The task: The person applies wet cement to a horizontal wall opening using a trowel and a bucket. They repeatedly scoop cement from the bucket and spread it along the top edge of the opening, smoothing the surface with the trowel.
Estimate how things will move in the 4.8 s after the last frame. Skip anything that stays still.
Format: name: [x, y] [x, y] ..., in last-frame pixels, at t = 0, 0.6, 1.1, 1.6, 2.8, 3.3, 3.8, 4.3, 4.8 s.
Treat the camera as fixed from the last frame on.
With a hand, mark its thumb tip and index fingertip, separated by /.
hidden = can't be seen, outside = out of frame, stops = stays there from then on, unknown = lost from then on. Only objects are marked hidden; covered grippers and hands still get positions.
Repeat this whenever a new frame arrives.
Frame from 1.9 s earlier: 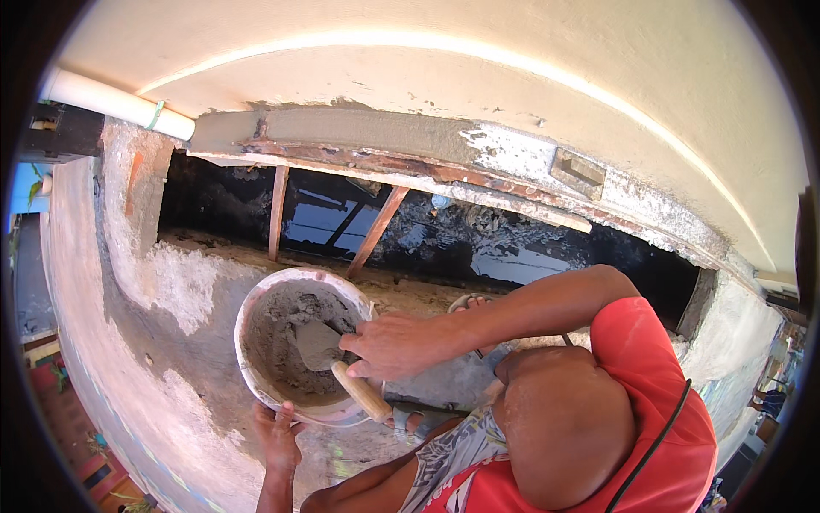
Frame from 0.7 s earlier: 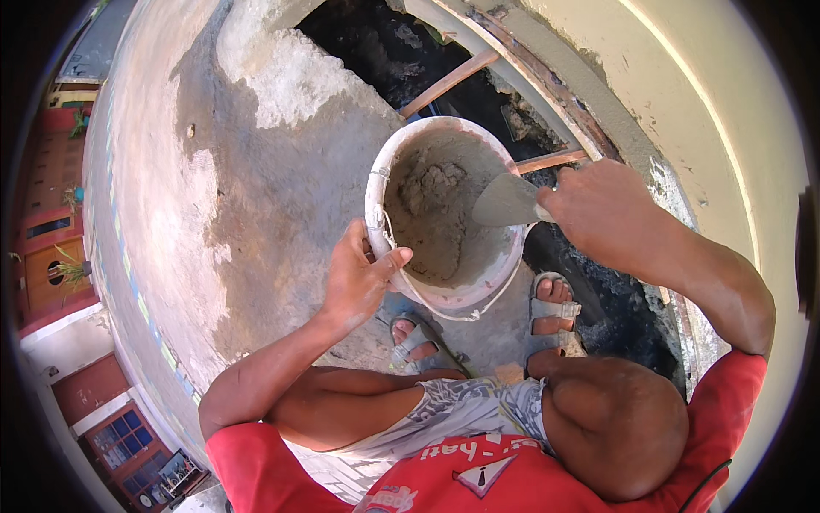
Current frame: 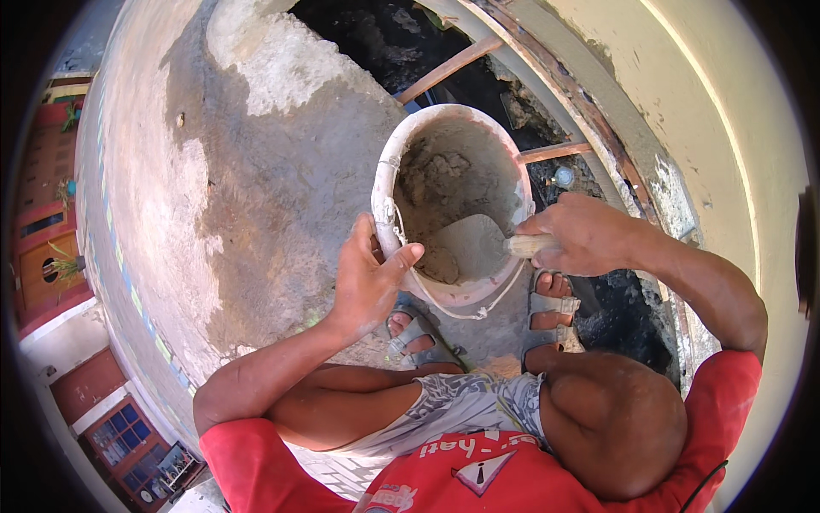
white cement bucket: [452, 206] [436, 206] [389, 220] stops
wooden-handled trowel: [493, 246] [499, 254] [623, 267] [654, 255] [648, 256] [644, 284] [641, 289] [646, 282] [644, 275]
left hand: [420, 244]/[395, 233] [351, 217]/[371, 220] [319, 207]/[272, 185] [586, 191]/[579, 211] [586, 189]/[602, 202] [587, 209]/[602, 222] [585, 210]/[608, 221] [587, 198]/[613, 213] [589, 193]/[611, 208]
right hand: [549, 262]/[527, 239] [562, 285]/[541, 249] [657, 316]/[657, 281] [679, 291]/[674, 270] [672, 299]/[671, 275] [669, 320]/[671, 297] [664, 325]/[666, 304] [666, 326]/[668, 300] [662, 319]/[663, 292]

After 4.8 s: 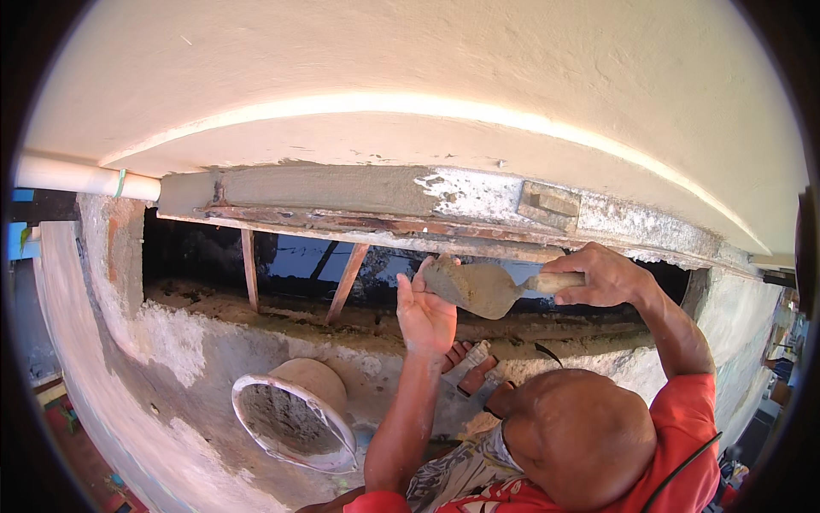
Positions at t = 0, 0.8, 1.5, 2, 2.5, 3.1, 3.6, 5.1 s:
wooden-handled trowel: [506, 287] [513, 307] [493, 270] [479, 256] [396, 216] [336, 184] [327, 203] [302, 303]
left hand: [396, 276]/[432, 257] [405, 288]/[441, 269] [387, 268]/[419, 241] [372, 257]/[401, 226] [307, 257]/[337, 226] [321, 298]/[337, 265] [262, 420]/[242, 385] [258, 423]/[257, 402]
right hand: [561, 304]/[544, 275] [562, 325]/[552, 297] [550, 287]/[533, 253] [540, 277]/[524, 240] [456, 235]/[442, 202] [370, 189]/[362, 199] [342, 200]/[354, 188] [352, 317]/[344, 277]

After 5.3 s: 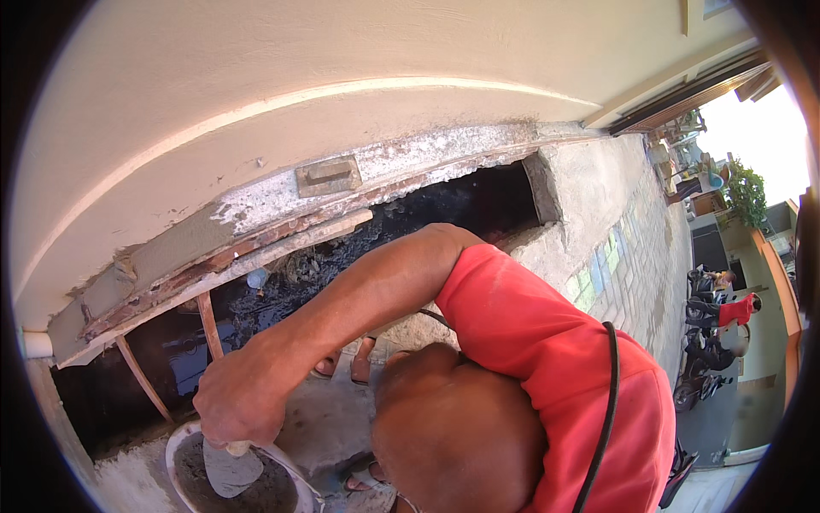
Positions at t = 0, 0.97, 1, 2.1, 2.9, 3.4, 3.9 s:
white cement bucket: [243, 480] [227, 479] [227, 483] [227, 479] [241, 480] [257, 484] [263, 483]
wooden-handled trowel: [234, 459] [255, 464] [254, 465] [275, 419] [261, 396] [151, 282] [137, 246]
left hand: [223, 504]/[212, 490] outside outside [245, 511]/[210, 501] outside outside outside
right hand: [261, 435]/[236, 433] [271, 469]/[248, 467] [269, 463]/[244, 461] [294, 434]/[265, 423] [279, 407]/[247, 396] [155, 287]/[155, 281] [139, 236]/[145, 261]

